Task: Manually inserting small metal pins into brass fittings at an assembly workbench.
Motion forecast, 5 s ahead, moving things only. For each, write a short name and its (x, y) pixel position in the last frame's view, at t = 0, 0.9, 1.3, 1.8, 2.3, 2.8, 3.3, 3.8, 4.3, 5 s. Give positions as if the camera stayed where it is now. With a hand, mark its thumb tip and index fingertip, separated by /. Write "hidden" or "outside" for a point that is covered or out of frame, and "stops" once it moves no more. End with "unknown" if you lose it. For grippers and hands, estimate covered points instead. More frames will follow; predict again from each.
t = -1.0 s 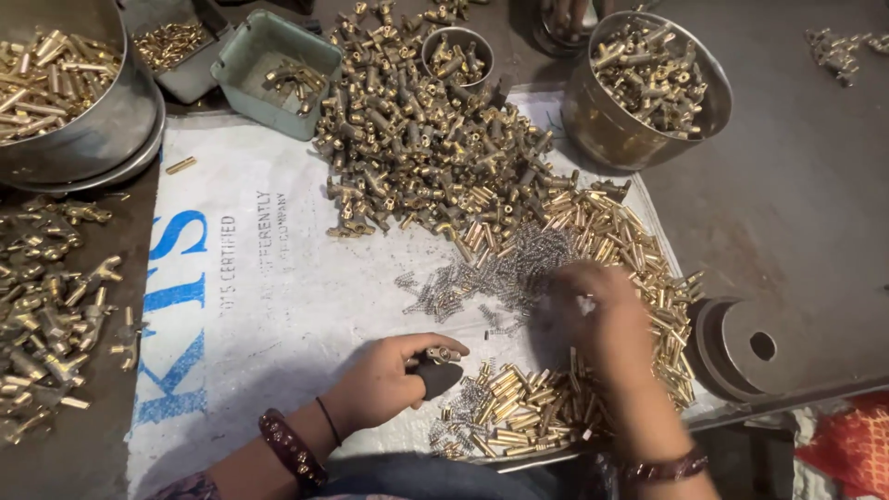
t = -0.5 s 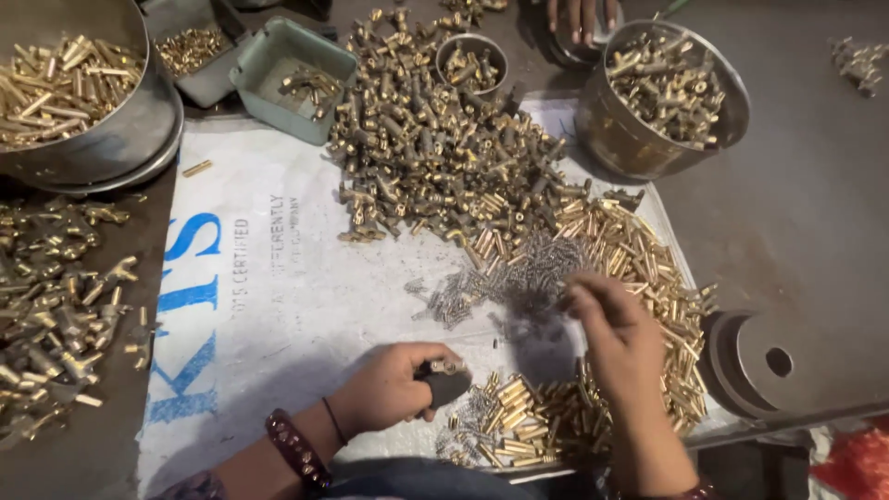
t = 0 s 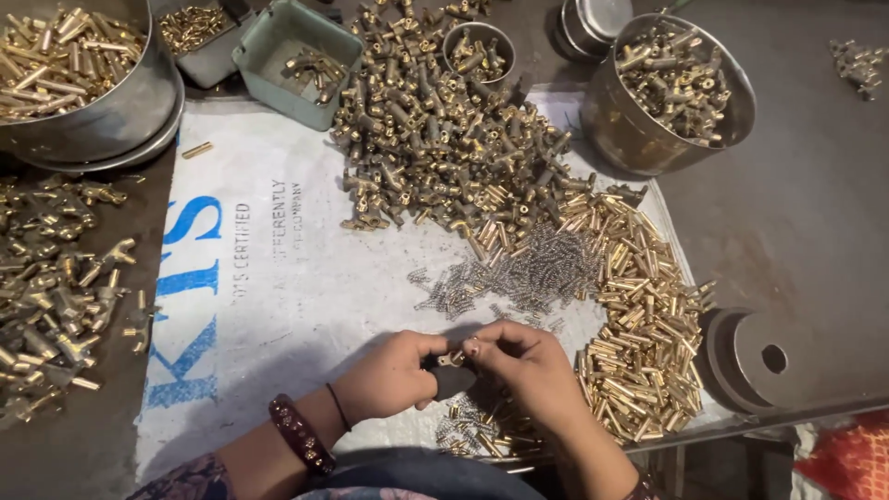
handful of brass fittings: (450, 358) (420, 356) (416, 357) (421, 360) (399, 371) (434, 357) (440, 366) (437, 347) (423, 346) (430, 340)
left hand: (443, 380)/(470, 363) (431, 307)/(442, 356) (421, 320)/(440, 328) (426, 320)/(438, 333) (428, 320)/(446, 344) (463, 377)/(454, 349) (441, 389)/(462, 361) (438, 370)/(461, 339) (446, 357)/(449, 358) (445, 356)/(456, 352)
right hand: (475, 348)/(469, 349) (469, 388)/(482, 376) (439, 349)/(445, 330) (448, 358)/(456, 347) (478, 230)/(488, 218) (533, 315)/(536, 297) (529, 308)/(523, 297) (476, 338)/(474, 313) (477, 256)/(484, 246) (461, 329)/(450, 321)

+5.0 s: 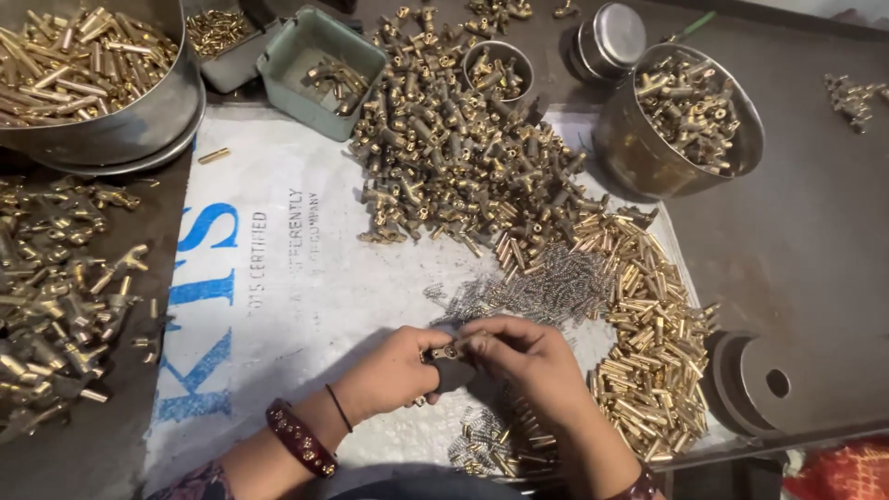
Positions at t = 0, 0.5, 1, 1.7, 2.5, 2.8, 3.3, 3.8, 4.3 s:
handful of brass fittings: (440, 356) (425, 384) (423, 383) (415, 392) hidden hidden hidden hidden hidden
brass fitting: hidden hidden hidden hidden hidden hidden hidden (405, 344) (424, 350)
left hand: (456, 373)/(466, 368) (458, 352)/(469, 369) (446, 349)/(464, 365) (431, 342)/(445, 361) outside (316, 304)/(338, 272) (436, 358)/(450, 367) (436, 357)/(443, 334) (429, 378)/(451, 365)
right hand: (475, 347)/(463, 338) (466, 375)/(462, 354) (500, 396)/(503, 382) (450, 374)/(451, 359) (509, 391)/(512, 373) (511, 293)/(514, 280) (488, 230)/(496, 223) (448, 313)/(448, 292) (478, 332)/(471, 319)

